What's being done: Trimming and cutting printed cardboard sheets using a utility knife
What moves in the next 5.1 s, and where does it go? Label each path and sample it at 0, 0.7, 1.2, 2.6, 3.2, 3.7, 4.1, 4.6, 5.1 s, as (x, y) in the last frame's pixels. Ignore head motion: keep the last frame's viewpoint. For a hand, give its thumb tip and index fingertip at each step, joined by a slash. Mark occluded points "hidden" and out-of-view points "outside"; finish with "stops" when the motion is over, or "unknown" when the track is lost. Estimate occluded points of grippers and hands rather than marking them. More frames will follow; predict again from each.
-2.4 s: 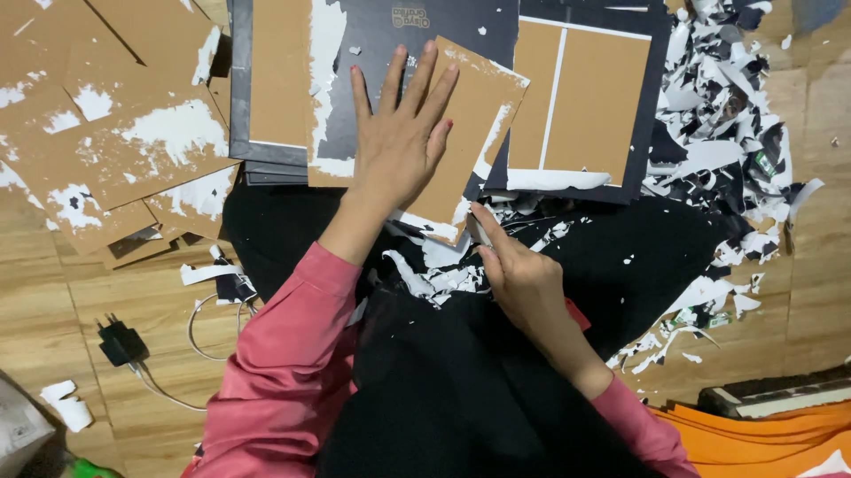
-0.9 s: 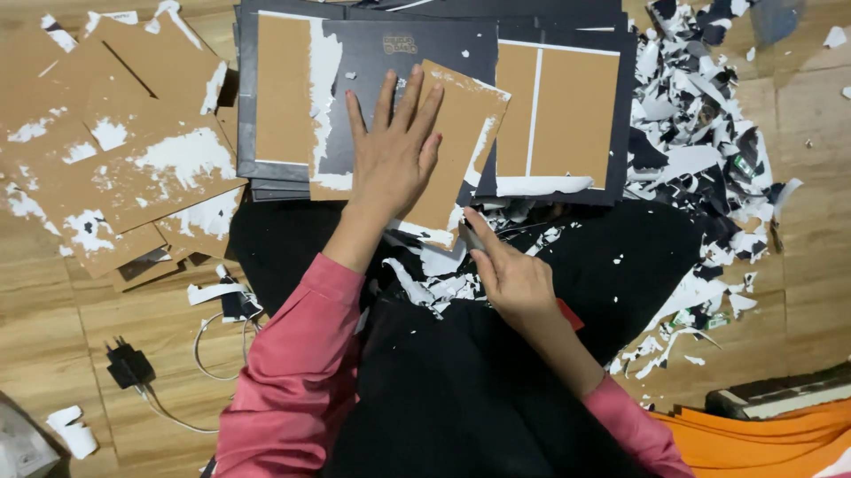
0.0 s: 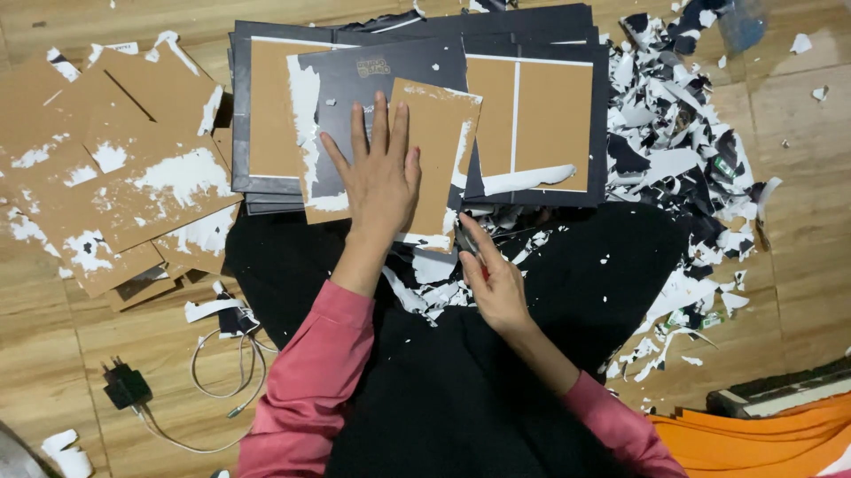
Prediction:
small brown cardboard piece: (424, 165) (420, 152) (429, 186) (416, 175) (416, 176) (416, 174) (415, 172) (418, 157) (415, 158)
red utility knife: (479, 263) (486, 287) (522, 283) (514, 284) (528, 265) (516, 279) (508, 270) (510, 271) (499, 275)
dark printed cardboard sheet: (379, 130) (353, 128) (361, 128) stops
left hand: (415, 147)/(404, 105) (396, 143)/(358, 101) (413, 169)/(410, 173) (409, 167)/(390, 164) (407, 169)/(391, 168) (409, 163)/(392, 165) (408, 160)/(389, 160) (414, 161)/(381, 93) (416, 157)/(416, 109)
right hand: (467, 256)/(464, 217) (481, 233)/(472, 202) (524, 233)/(520, 198) (472, 257)/(459, 222) (528, 217)/(527, 180) (473, 258)/(460, 220) (481, 239)/(467, 204) (470, 254)/(464, 216) (447, 252)/(440, 213)

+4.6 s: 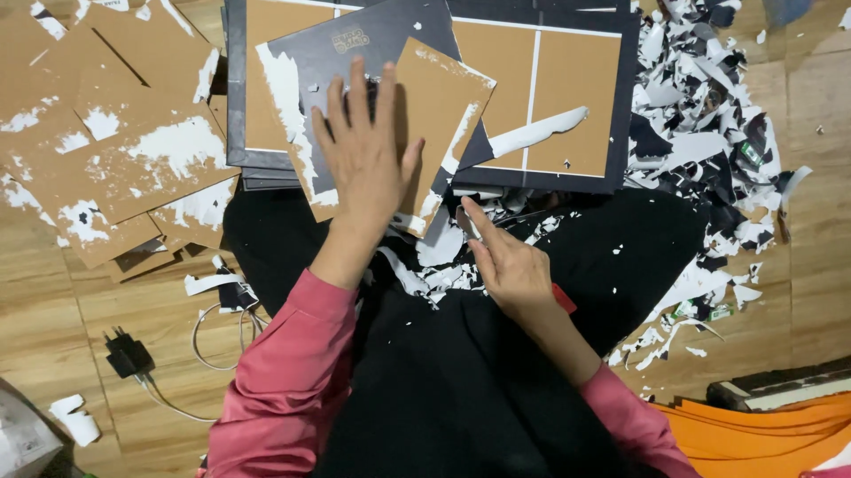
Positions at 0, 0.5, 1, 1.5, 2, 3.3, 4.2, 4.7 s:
red utility knife: (517, 262) (509, 266) (513, 264) (505, 257) (569, 166) (544, 68) stops
left hand: (421, 141)/(387, 64) (424, 136)/(425, 84) (423, 135)/(424, 85) (422, 136)/(422, 83) (419, 136)/(418, 89) (353, 181)/(499, 167) (406, 188)/(419, 158) (432, 124)/(410, 68)
right hand: (476, 242)/(471, 201) (452, 238)/(447, 197) (454, 237)/(444, 195) (453, 222)/(442, 186) (509, 143)/(542, 76) (563, 285)/(461, 188) (527, 195)/(510, 151) (481, 102)/(463, 64)

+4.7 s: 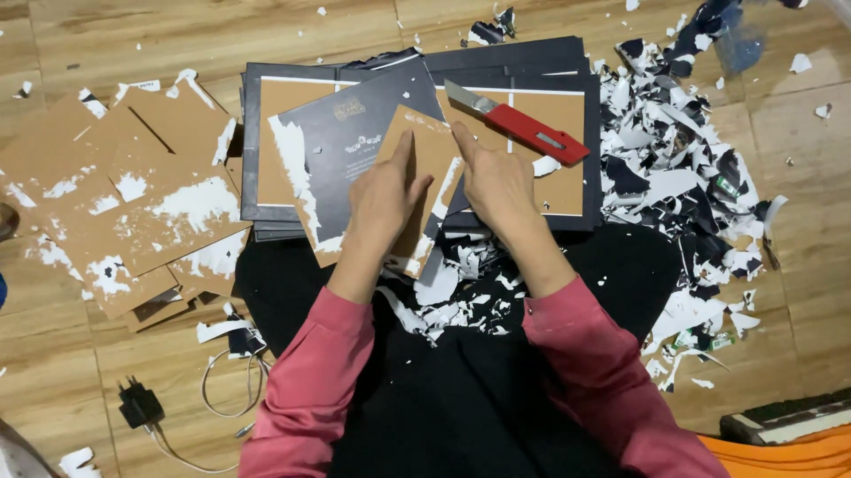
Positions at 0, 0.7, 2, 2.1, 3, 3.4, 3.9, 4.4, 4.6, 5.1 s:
small brown cardboard piece: (412, 190) (414, 187) (422, 185) (400, 166) (389, 155) (389, 155) (385, 164) (457, 176) (438, 174) (435, 177)
red utility knife: (523, 126) (523, 126) (589, 194) (549, 152) (522, 139) (522, 139) (529, 124) (542, 262) (531, 295) (545, 298)
left hand: (427, 179)/(407, 133) (427, 180)/(409, 136) (411, 176)/(400, 117) (384, 171)/(385, 116) (317, 164)/(419, 139) (321, 162)/(418, 137) (390, 206)/(339, 143) (413, 176)/(418, 186) (432, 213)/(410, 187) (467, 155)/(436, 107)
right hand: (470, 158)/(452, 127) (477, 196)/(463, 155) (553, 192)/(556, 167) (517, 144)/(531, 109) (408, 210)/(316, 208) (387, 227)/(317, 235) (515, 133)/(525, 100) (551, 249)/(518, 229) (520, 285)/(508, 253) (508, 276)/(506, 241)

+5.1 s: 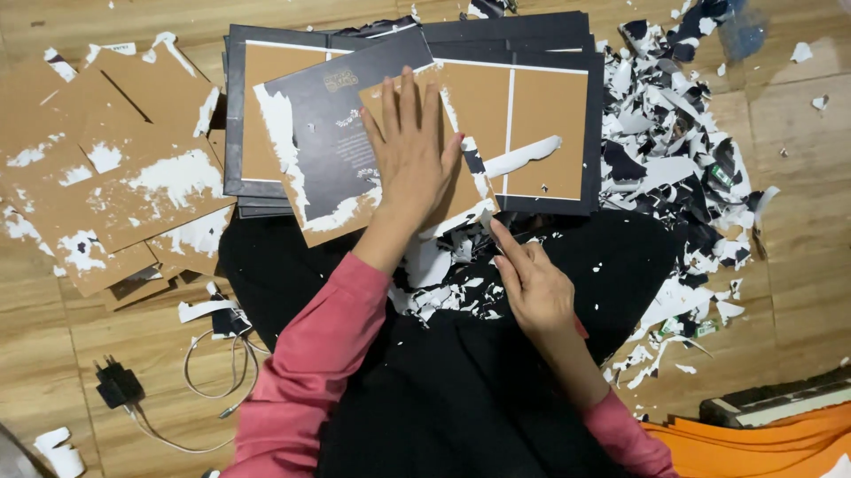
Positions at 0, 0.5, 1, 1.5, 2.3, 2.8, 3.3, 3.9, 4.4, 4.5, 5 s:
small brown cardboard piece: (428, 154) (429, 150) (428, 150) (429, 150) (430, 151) (449, 182) (444, 180) (445, 178) (443, 179) (444, 178) (441, 197)
red utility knife: (537, 281) (530, 272) (525, 267) (524, 268) (528, 262) (532, 280) (539, 296) (537, 286) (541, 290) (534, 288) (530, 281)
left hand: (462, 131)/(431, 79) (460, 133)/(438, 79) (460, 132)/(438, 79) (459, 133)/(437, 80) (472, 176)/(444, 117) (442, 258)/(470, 239) (465, 159)/(458, 109) (462, 156)/(459, 106) (459, 158)/(457, 108) (460, 158)/(457, 108) (467, 158)/(418, 130)
right hand: (500, 259)/(499, 223) (501, 253)/(499, 204) (498, 240)/(493, 195) (495, 247)/(501, 197) (513, 247)/(517, 200) (501, 259)/(491, 218) (502, 270)/(489, 231) (501, 265)/(490, 222) (499, 271)/(491, 225) (496, 272)/(487, 229) (502, 253)/(491, 213)

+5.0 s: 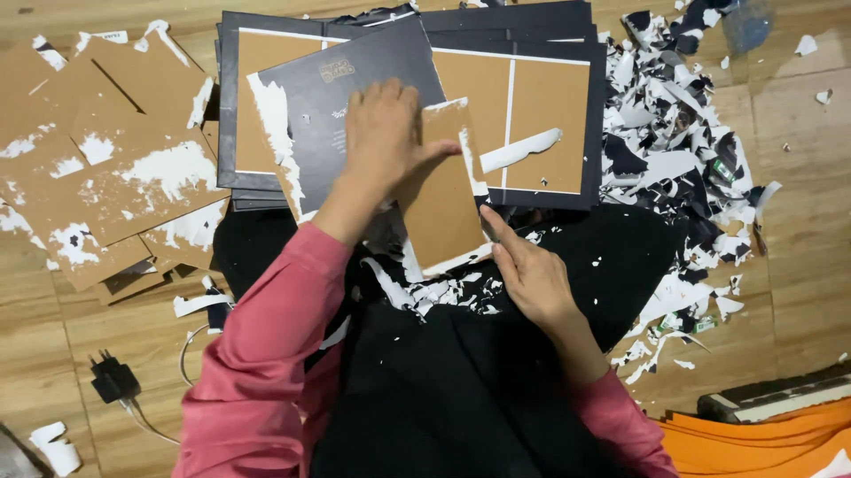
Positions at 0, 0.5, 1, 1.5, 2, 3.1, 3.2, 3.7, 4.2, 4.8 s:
small brown cardboard piece: (436, 190) (460, 243) (461, 247) (471, 259) (414, 202) (429, 149) (435, 155) (440, 152) stops
red utility knife: (527, 275) (523, 275) (523, 283) (536, 291) (596, 276) (494, 279) (512, 266) (511, 253) stops
left hand: (464, 150)/(413, 121) (397, 225)/(400, 216) (407, 238)/(405, 219) (411, 249)/(412, 230) (322, 213)/(307, 180) (429, 233)/(435, 159) (447, 236)/(441, 163) (458, 232)/(446, 161) stops
right hand: (498, 247)/(487, 207) (492, 252)/(481, 204) (490, 257)/(480, 213) (496, 265)/(481, 222) (589, 243)/(598, 192) (469, 268)/(487, 220) (486, 252)/(511, 209) (489, 221)/(490, 221) stops

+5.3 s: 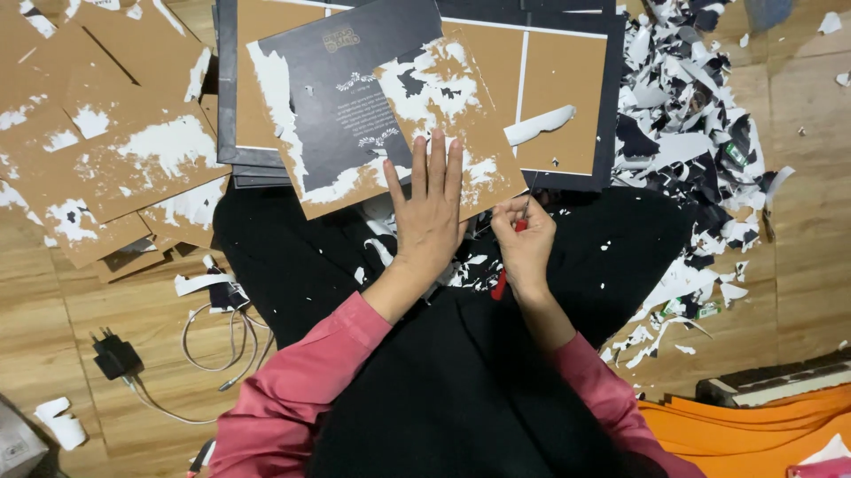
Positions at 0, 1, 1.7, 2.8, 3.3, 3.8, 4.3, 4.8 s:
red utility knife: (517, 235) (519, 244) (541, 255) (532, 243) (536, 238) (535, 237) (519, 239) (493, 269)
right hand: (496, 209)/(497, 208) (501, 210)/(502, 208) (545, 201)/(539, 204) (524, 204)/(523, 206) (522, 203)/(523, 201) (531, 197)/(533, 201) (529, 198)/(529, 193) (492, 226)/(490, 227)

